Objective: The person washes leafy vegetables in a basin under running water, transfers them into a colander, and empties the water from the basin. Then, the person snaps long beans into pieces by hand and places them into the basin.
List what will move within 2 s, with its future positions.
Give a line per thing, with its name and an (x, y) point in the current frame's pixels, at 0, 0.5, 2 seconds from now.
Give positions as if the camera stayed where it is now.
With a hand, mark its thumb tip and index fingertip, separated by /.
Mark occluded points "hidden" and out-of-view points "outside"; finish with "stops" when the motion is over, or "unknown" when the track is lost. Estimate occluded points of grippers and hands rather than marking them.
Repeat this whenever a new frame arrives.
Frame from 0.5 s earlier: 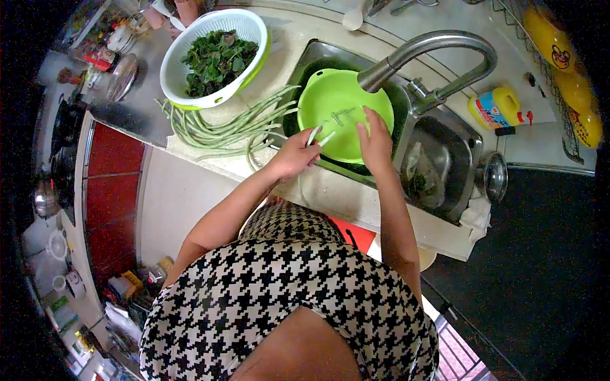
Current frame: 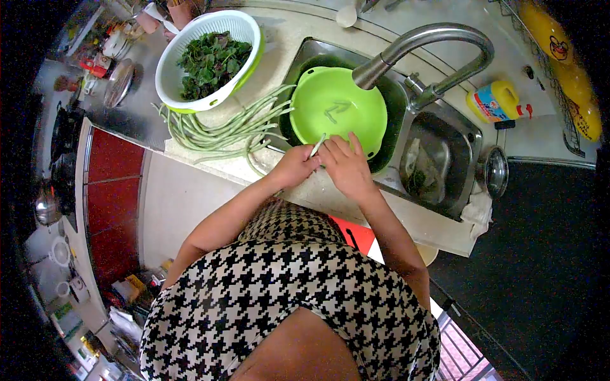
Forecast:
long green beans (small handful): (315, 150) (313, 137) (317, 133)
left hand: (322, 157)/(319, 158) (321, 140)/(319, 145) (321, 136)/(326, 137)
right hand: (330, 159)/(327, 148) (330, 140)/(336, 135) (333, 137)/(333, 130)

